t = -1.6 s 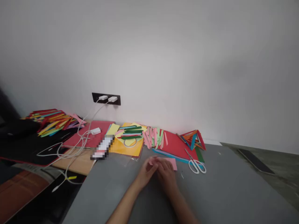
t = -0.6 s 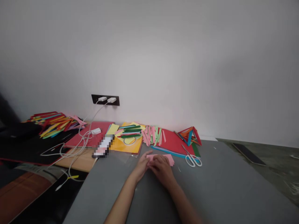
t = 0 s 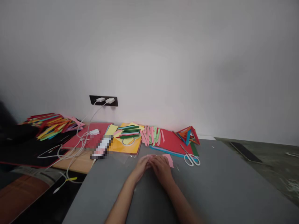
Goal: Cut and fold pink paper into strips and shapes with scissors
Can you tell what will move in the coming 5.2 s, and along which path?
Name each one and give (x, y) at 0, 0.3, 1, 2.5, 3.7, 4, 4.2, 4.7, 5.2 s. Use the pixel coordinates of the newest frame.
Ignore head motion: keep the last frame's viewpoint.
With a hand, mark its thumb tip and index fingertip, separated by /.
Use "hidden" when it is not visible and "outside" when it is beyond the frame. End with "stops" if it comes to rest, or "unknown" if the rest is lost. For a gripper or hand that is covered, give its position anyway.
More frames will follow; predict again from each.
folded pink paper strip: hidden hidden hidden hidden hidden (158, 177) (157, 173) (158, 174) (160, 171)
left hand: (150, 156)/(156, 156) (151, 157)/(157, 157) (154, 159)/(157, 160) (154, 158)/(160, 160) (152, 158)/(155, 164) (153, 159)/(153, 162) (155, 161)/(154, 164) (155, 162)/(154, 166) (158, 165)/(156, 170)
right hand: (152, 162)/(149, 162) (153, 161)/(152, 161) (156, 158)/(154, 159) (157, 158)/(155, 160) (156, 159)/(156, 161) (156, 159)/(155, 163) (157, 157)/(154, 158) stops

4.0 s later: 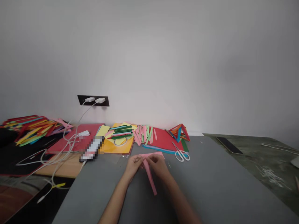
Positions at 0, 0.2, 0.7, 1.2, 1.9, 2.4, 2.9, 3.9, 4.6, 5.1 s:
folded pink paper strip: (149, 175) (149, 172) (149, 173) (151, 170) (148, 162) (146, 161) (144, 157) (142, 157) stops
left hand: (145, 158)/(145, 161) (147, 160)/(146, 163) (147, 161)/(146, 165) (150, 163)/(148, 169) (145, 159)/(145, 162) (145, 158)/(144, 162) (144, 158)/(143, 161) (138, 152)/(141, 153) (143, 156)/(145, 160) (144, 158)/(147, 161)

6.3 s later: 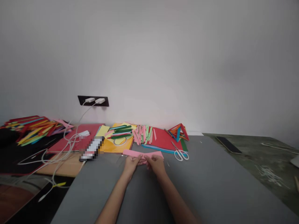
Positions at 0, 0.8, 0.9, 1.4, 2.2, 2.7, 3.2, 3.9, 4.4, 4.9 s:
folded pink paper strip: (138, 154) (138, 154) (138, 154) (140, 153) (149, 152) (150, 150) (149, 150) (143, 154) (146, 155) (145, 161)
left hand: (143, 156)/(145, 158) (144, 157)/(144, 154) (143, 157)/(144, 153) (141, 155)/(141, 155) (137, 154)/(137, 153) (137, 152)/(138, 150) (139, 153)/(138, 152) (141, 156)/(141, 151) (133, 151)/(143, 161) (142, 156)/(146, 160)
right hand: (146, 155)/(148, 164) (144, 157)/(148, 165) (145, 158)/(150, 165) (150, 156)/(153, 161) (160, 156)/(163, 159) (163, 150)/(160, 152) (162, 150)/(159, 153) (154, 154)/(153, 154) (159, 151)/(157, 150) (158, 153)/(155, 151)

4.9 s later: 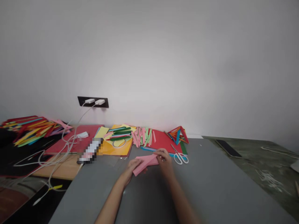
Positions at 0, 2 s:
folded pink paper strip: (144, 164) (131, 155)
white-handled scissors: (178, 155) (172, 150)
left hand: (141, 158)/(146, 163) (137, 158)/(139, 161)
right hand: (158, 156)/(154, 153) (170, 152)/(176, 160)

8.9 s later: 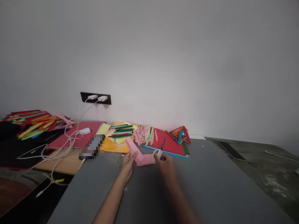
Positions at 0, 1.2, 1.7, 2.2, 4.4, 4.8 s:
white-handled scissors: (160, 151) (146, 165) (145, 166) (145, 166) hidden (144, 166)
right hand: (156, 153)/(160, 162) (145, 161)/(142, 175) unknown

